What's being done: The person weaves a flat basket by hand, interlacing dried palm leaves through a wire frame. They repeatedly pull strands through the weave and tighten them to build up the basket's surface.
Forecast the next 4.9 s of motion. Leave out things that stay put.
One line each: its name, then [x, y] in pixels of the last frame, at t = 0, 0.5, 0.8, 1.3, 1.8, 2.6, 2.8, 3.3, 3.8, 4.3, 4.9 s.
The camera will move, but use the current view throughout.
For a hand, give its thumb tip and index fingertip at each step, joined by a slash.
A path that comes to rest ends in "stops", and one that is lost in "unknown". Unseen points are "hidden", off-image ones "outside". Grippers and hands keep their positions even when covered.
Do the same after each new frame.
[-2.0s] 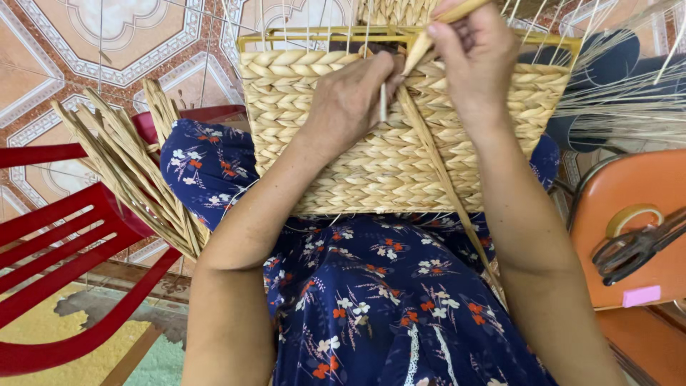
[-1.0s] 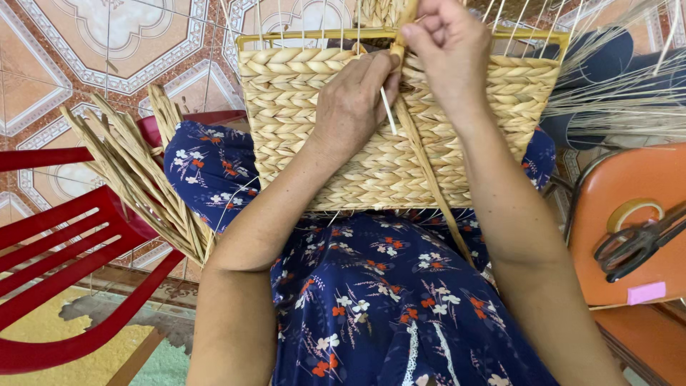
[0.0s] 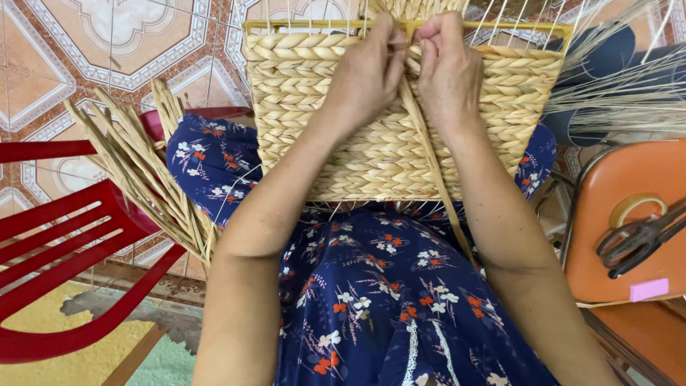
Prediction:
dried palm leaf strand: [379, 9] [347, 9] [358, 8] [360, 6] [339, 10] [291, 29] [290, 26] [311, 32] [343, 31] [431, 51] [470, 61]
dried palm leaf strand: [437, 177] [433, 166] [433, 166] [432, 156] [412, 116] [425, 155] [425, 154] [426, 159] [426, 160] [428, 164] [431, 164]
left hand: [399, 51]/[394, 43] [387, 62]/[388, 49] [394, 49]/[390, 45] [396, 45]/[398, 41] [392, 55]/[384, 44] [389, 57]/[383, 45] [388, 56]/[382, 43] [387, 55]/[381, 47] [386, 53]/[379, 46] [388, 49]/[378, 41] [385, 45]/[372, 34]
right hand: [426, 36]/[428, 33] [413, 38]/[423, 35] [420, 41]/[428, 36] [421, 29]/[430, 24] [416, 35]/[432, 30] [427, 40]/[433, 40] [414, 38]/[423, 34] [419, 41]/[427, 34] [428, 40]/[435, 29] [459, 47]/[465, 41] [502, 63]/[498, 65]

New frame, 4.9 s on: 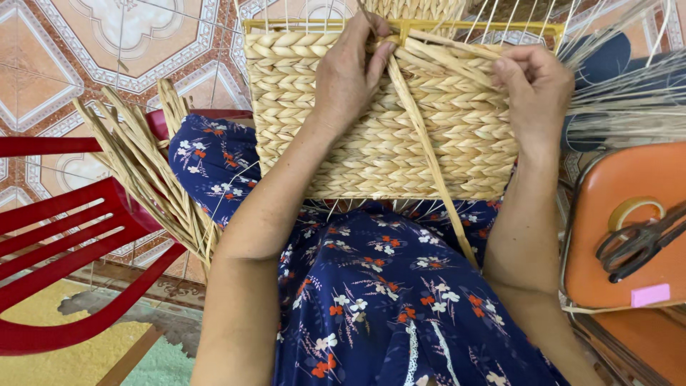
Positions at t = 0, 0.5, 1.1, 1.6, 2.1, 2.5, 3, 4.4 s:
dried palm leaf strand: [477, 59] [514, 71] [543, 53] [548, 47] [558, 51] [573, 49] [585, 77] [450, 98]
dried palm leaf strand: [433, 163] [433, 163] [433, 163] [433, 163] [433, 163] [454, 50] [558, 27] [575, 87]
left hand: [392, 41]/[380, 30] [377, 31]/[381, 31] [366, 31]/[378, 17] [360, 28]/[366, 19] [403, 49]/[416, 25] [413, 54]/[418, 33] [422, 39]/[414, 38] [436, 25]/[433, 20]
right hand: [509, 62]/[505, 63] [570, 42]/[560, 45] [630, 62]/[606, 58] [625, 58]/[598, 47] [430, 112]/[467, 60] [450, 66]/[455, 50] [457, 27]/[456, 12] [445, 100]/[460, 94]

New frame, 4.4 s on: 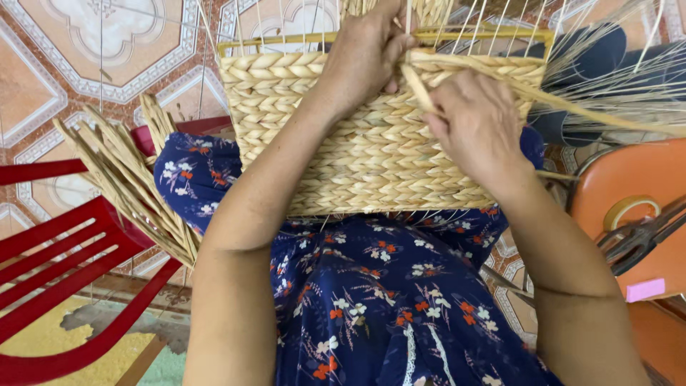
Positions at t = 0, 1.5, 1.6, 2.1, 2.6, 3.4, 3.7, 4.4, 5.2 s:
dried palm leaf strand: [431, 107] [491, 67] [486, 66] [557, 76] [583, 123] [514, 123] [515, 118] [500, 33] [487, 25]
dried palm leaf strand: [547, 99] [516, 128] [518, 130] [482, 97] [484, 30] [514, 68] [512, 70] [482, 64] [578, 119]
left hand: [412, 35]/[409, 30] [441, 33]/[445, 46] [435, 28]/[439, 39] [426, 63]/[436, 38] [443, 53]/[436, 49] [458, 49]/[464, 51] [444, 32]/[445, 31] [473, 48]/[462, 45] [463, 45]/[458, 41]
right hand: [426, 109]/[441, 102] [488, 76]/[497, 69] [487, 73]/[501, 70] [475, 106]/[484, 92] [477, 49]/[476, 43] [513, 73]/[531, 60] [519, 72]/[539, 70] [519, 68]/[517, 59] [507, 24]/[498, 19]

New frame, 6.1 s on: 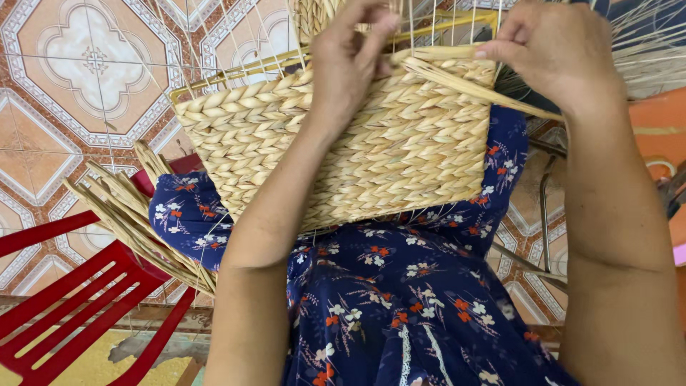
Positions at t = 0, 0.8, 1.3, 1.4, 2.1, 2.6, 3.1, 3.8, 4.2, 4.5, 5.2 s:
dried palm leaf strand: [472, 51] [465, 52] [458, 82] [455, 79] [481, 113] [480, 108] [478, 35] [454, 10] [490, 34] [491, 34] [468, 54]
dried palm leaf strand: [488, 95] [459, 24] [421, 9] [427, 11] [475, 49] [499, 50] [478, 49] [592, 96] [545, 84] [530, 80] [471, 12]
left hand: [393, 24]/[398, 13] [435, 41]/[428, 44] [411, 27]/[417, 14] [417, 26]/[424, 12] [435, 43]/[440, 39] [414, 13]/[416, 8] [456, 36]/[450, 27] [443, 26]/[439, 19] [450, 29]/[457, 30] [416, 14]/[417, 9] [453, 29]/[445, 16]
right hand: [485, 52]/[511, 44] [489, 57]/[485, 52] [456, 1]/[448, 4] [451, 21]/[446, 13] [483, 46]/[504, 23] [510, 49]/[527, 37] [507, 44]/[497, 36] [478, 18]/[473, 23] [501, 45]/[502, 44] [514, 46]/[516, 35] [497, 39]/[492, 38]

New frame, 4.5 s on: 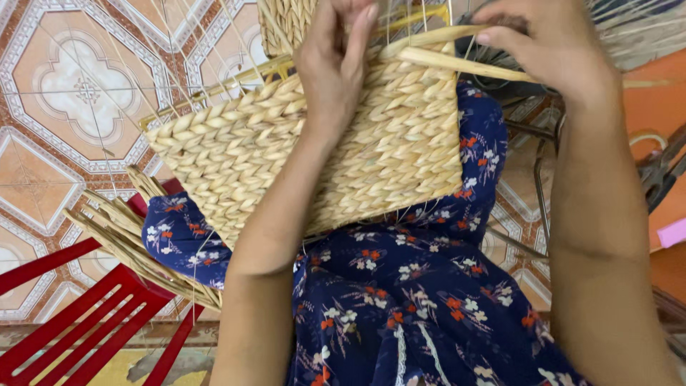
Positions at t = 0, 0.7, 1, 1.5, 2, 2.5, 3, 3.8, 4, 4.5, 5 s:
dried palm leaf strand: [461, 31] [440, 53] [449, 68] [468, 98] [479, 95] [505, 28] [449, 37] [449, 19] [424, 54] hidden hidden
dried palm leaf strand: [504, 73] [434, 13] [422, 12] [465, 35] [506, 31] [478, 46] [586, 44] [471, 86] [468, 85] [512, 54] [516, 59]
left hand: [380, 21]/[380, 15] [421, 30]/[412, 18] [414, 31]/[411, 30] [429, 36]/[437, 32] [418, 36]/[416, 9] [441, 63]/[431, 56] [441, 77]/[424, 64] [423, 69]/[405, 62] [428, 73]/[405, 64] [402, 31]/[381, 1] [453, 12]/[441, 13]
right hand: [484, 41]/[485, 30] [461, 37]/[456, 37] [442, 13]/[436, 12] [482, 34]/[496, 22] [492, 71]/[496, 57] [540, 16]/[532, 5] [470, 17]/[462, 15] [430, 49]/[415, 38] [436, 37]/[427, 38] unknown

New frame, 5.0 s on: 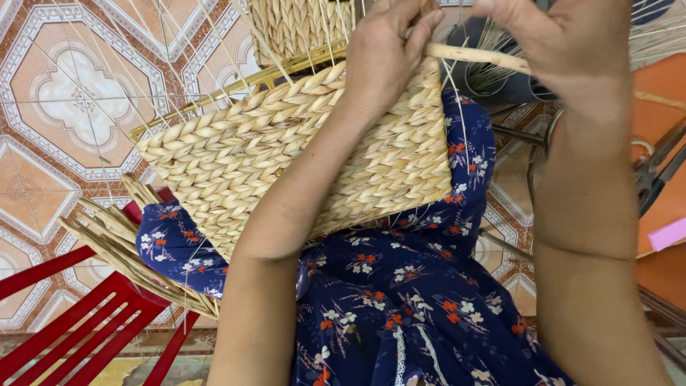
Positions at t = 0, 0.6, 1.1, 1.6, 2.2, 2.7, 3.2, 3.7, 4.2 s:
dried palm leaf strand: [504, 61] [429, 13] [441, 9] [457, 8] [454, 12] [449, 12] [439, 20] [430, 29] [420, 38]
left hand: [441, 15]/[430, 17] [430, 18]/[425, 24] [395, 56]/[410, 25] [398, 75]/[414, 44] [409, 47]/[407, 32] [415, 46]/[401, 33] [411, 44]/[400, 37] [407, 45]/[393, 36] [408, 45]/[394, 35]
right hand: [470, 26]/[477, 11] [435, 26]/[431, 23] [440, 30]/[430, 24] [451, 38]/[428, 31] [441, 40]/[419, 26] [432, 39]/[428, 36] [427, 38]/[429, 26] [431, 42]/[436, 29] [424, 42]/[431, 29]

